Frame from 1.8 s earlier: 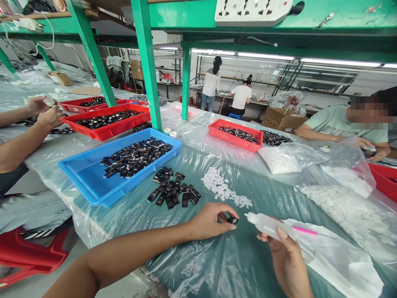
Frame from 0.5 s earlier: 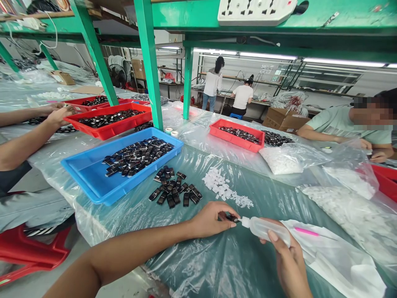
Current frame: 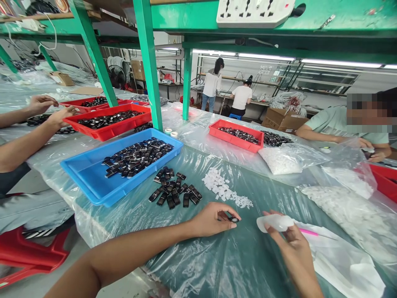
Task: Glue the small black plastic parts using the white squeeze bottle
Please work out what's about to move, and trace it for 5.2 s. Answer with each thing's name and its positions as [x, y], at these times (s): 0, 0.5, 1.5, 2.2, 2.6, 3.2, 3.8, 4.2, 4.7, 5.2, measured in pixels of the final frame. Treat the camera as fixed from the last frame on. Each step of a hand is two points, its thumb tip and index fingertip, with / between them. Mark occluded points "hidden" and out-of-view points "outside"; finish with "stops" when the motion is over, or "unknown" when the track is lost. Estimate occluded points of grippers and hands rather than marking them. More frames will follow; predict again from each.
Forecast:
pink-handled pick tool: [308, 232] [308, 232] [367, 243] [280, 252] [275, 255] [264, 274] [312, 225] [299, 244] stops
small black plastic part: [230, 218] [233, 221] [234, 229] [235, 229] [234, 228] [234, 227] [234, 228] [236, 233] [236, 239] [234, 220]
left hand: [240, 228]/[243, 221] [240, 231]/[243, 226] [243, 240]/[250, 236] [243, 239]/[250, 236] [242, 237]/[249, 235] [242, 234]/[248, 232] [242, 237]/[249, 234] [241, 242]/[249, 238] [238, 248]/[249, 245] [241, 228]/[245, 227]
right hand: [268, 223]/[272, 211] [280, 229]/[279, 210] [340, 232]/[333, 227] [272, 253]/[273, 248] [267, 257]/[266, 251] [259, 268]/[252, 265] [313, 230]/[306, 222] [286, 230]/[280, 217] [225, 200]/[220, 199] [248, 209]/[244, 203]

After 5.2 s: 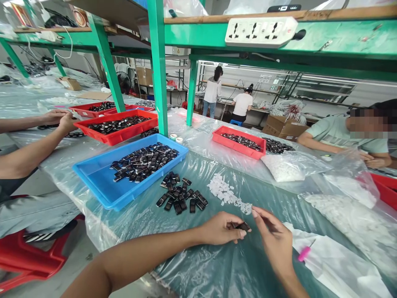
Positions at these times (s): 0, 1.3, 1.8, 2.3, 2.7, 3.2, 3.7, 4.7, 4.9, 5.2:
small black plastic part: [243, 227] [237, 213] [237, 215] [240, 221] [242, 222] [241, 224] [241, 221] [240, 224] [239, 220] [204, 173]
left hand: [250, 235]/[253, 233] [245, 218]/[238, 227] [245, 219]/[240, 228] [249, 227]/[248, 232] [248, 228]/[250, 231] [250, 232]/[248, 236] [249, 227]/[249, 234] [250, 231]/[247, 237] [246, 228]/[243, 233] [208, 176]/[208, 177]
right hand: [256, 216]/[251, 210] [251, 220]/[245, 208] [255, 218]/[251, 211] [251, 218]/[248, 215] [252, 219]/[251, 217] [250, 224]/[246, 215] [248, 228]/[245, 215] [247, 229]/[244, 222] [247, 230]/[245, 217] [254, 230]/[251, 219]

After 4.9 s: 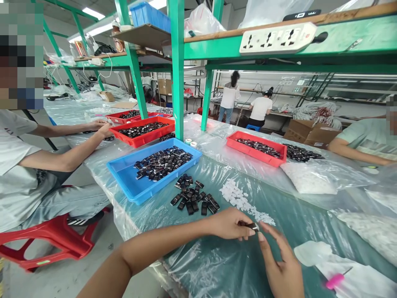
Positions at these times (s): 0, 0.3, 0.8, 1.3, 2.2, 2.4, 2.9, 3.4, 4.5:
white squeeze bottle: [312, 252] [312, 252] [312, 252] [312, 252] [312, 252] [312, 252] [312, 252] [313, 251] [290, 236]
small black plastic part: [251, 226] [216, 175] hidden hidden hidden hidden hidden hidden hidden
small black plastic part: hidden hidden hidden [217, 186] [262, 226] [261, 227] [254, 221] [256, 228] [250, 224]
left hand: [259, 234]/[255, 240] [220, 178]/[221, 180] [195, 174]/[198, 169] [219, 187]/[219, 187] [264, 232]/[271, 222] [263, 226]/[268, 226] [255, 214]/[261, 221] [264, 241]/[260, 229] [257, 230]/[263, 227]
right hand: [260, 238]/[259, 225] [267, 238]/[266, 227] [265, 244]/[259, 232] [264, 245]/[258, 232] [271, 240]/[268, 227] [266, 240]/[257, 233] [309, 236]/[323, 223] [311, 251]/[311, 248] [299, 236]/[286, 232]

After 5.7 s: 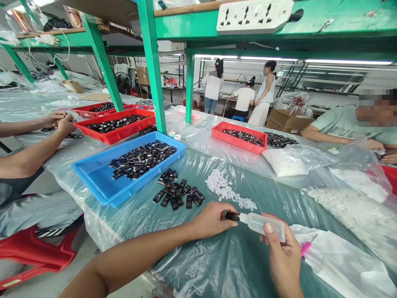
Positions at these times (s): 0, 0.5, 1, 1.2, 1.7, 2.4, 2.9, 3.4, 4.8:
left hand: [238, 224]/[238, 219] [238, 225]/[238, 220] [239, 226]/[239, 219] [239, 224]/[240, 219] [238, 224]/[238, 217] [237, 221]/[245, 214] [239, 223]/[243, 217] stops
right hand: [265, 223]/[264, 217] [264, 222]/[264, 217] [263, 225]/[264, 218] [265, 224]/[265, 219] [264, 226]/[265, 220] [268, 222]/[265, 218] [267, 223]/[267, 218] [259, 228]/[264, 220] [274, 223]/[269, 219]

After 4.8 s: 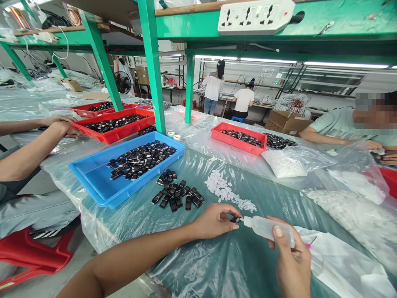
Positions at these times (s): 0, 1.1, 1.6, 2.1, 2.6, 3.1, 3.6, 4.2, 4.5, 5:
white squeeze bottle: [270, 230] [272, 229] [280, 214] [283, 226] stops
small black plastic part: [236, 219] [235, 219] [235, 219] [238, 225] [243, 239] [242, 237] [240, 221] [238, 217] [238, 216] [231, 205]
left hand: [241, 228]/[243, 220] [240, 228]/[245, 222] [242, 229]/[246, 223] [245, 237]/[248, 230] [246, 250]/[252, 241] [246, 249]/[253, 239] [244, 224]/[250, 227] [242, 220]/[241, 235] [242, 218]/[237, 233] [236, 205]/[235, 219]
right hand: [274, 226]/[269, 221] [281, 225]/[269, 220] [279, 218]/[278, 210] [280, 226]/[288, 219] [249, 222]/[241, 212] [232, 199]/[228, 196] [256, 217]/[253, 209] [248, 226]/[244, 213] [245, 226]/[241, 212] [247, 218]/[245, 207]

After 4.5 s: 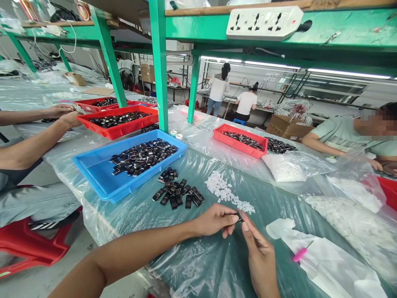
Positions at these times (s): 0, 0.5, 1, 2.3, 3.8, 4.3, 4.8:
small black plastic part: [238, 216] [231, 205] [234, 208] [238, 222] hidden hidden hidden
left hand: [242, 218]/[236, 232] [236, 206]/[234, 219] [237, 209]/[242, 215] [245, 226]/[252, 231] [175, 141]/[174, 131] unknown
right hand: [243, 226]/[241, 213] [246, 218]/[244, 208] [247, 220]/[245, 215] [248, 223]/[247, 220] [247, 226]/[245, 220] unknown

